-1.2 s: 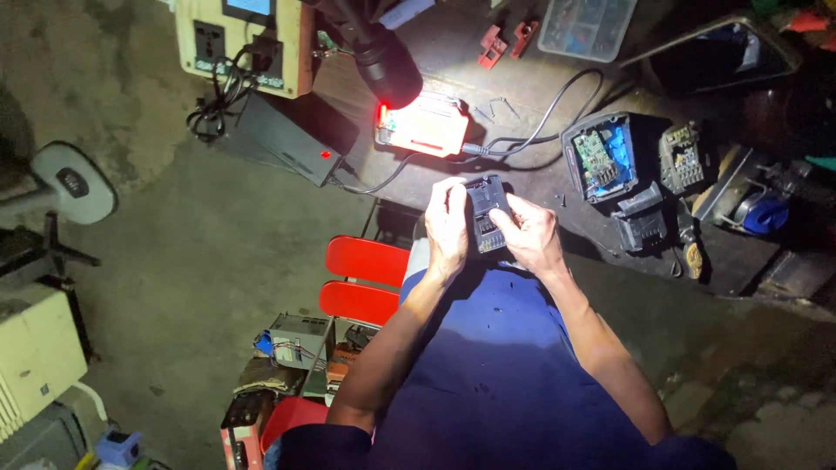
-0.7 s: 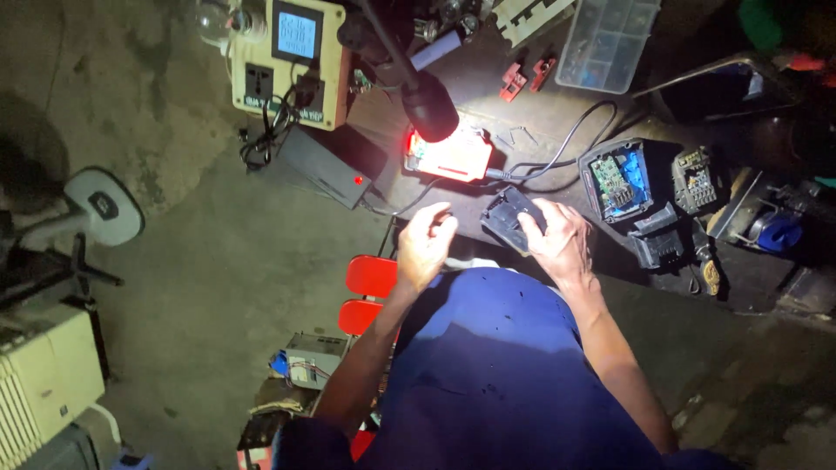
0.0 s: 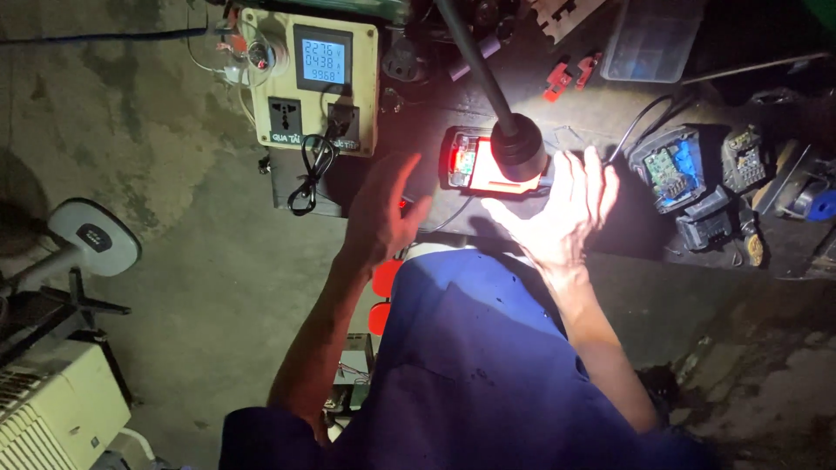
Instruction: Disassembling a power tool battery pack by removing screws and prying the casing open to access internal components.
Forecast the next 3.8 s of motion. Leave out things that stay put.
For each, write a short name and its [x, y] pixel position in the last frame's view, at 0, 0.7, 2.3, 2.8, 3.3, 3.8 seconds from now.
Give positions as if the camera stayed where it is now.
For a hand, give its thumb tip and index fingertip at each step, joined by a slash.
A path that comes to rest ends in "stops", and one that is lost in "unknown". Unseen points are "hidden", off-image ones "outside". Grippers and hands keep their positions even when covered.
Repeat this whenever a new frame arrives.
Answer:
orange battery charging dock: [503, 170] [505, 172] [561, 179] [676, 260] hidden hidden
left hand: [429, 195]/[423, 156] [457, 173]/[484, 138] [469, 184]/[484, 136] [383, 214]/[380, 217] [364, 135]/[319, 132] [324, 139]/[331, 139]
right hand: [484, 198]/[558, 157] [466, 172]/[521, 153] [519, 197]/[592, 151] [694, 269]/[658, 253] unknown

